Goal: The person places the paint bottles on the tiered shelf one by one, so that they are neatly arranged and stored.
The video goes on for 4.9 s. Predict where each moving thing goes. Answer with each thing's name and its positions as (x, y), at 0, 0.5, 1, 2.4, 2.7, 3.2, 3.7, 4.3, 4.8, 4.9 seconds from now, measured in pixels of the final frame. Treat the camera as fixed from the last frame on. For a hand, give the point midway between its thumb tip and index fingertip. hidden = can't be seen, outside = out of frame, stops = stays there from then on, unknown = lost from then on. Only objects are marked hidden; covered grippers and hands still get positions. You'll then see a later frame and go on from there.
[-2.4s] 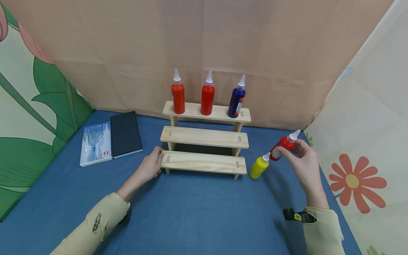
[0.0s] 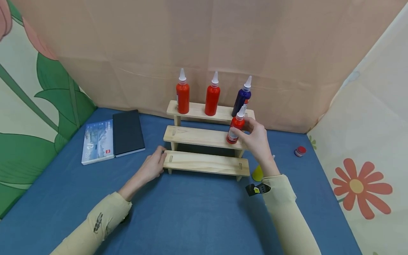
right hand: (232, 123) (232, 123) (233, 123) (277, 138) (278, 144) (276, 153) (270, 162) (262, 165) (259, 165) (259, 165)

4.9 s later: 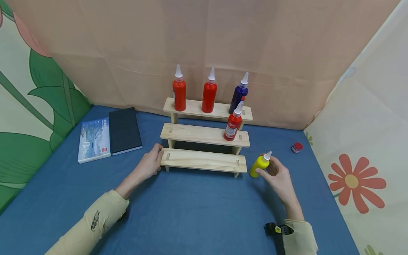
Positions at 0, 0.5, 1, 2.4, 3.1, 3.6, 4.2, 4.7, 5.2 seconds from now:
yellow paint bottle: (260, 165) (260, 165) (260, 165) (263, 159) (256, 142) (237, 127) (213, 116) (194, 115) (185, 116)
right hand: (256, 162) (256, 160) (256, 160) (260, 153) (254, 135) (235, 120) (210, 110) (190, 107) (181, 109)

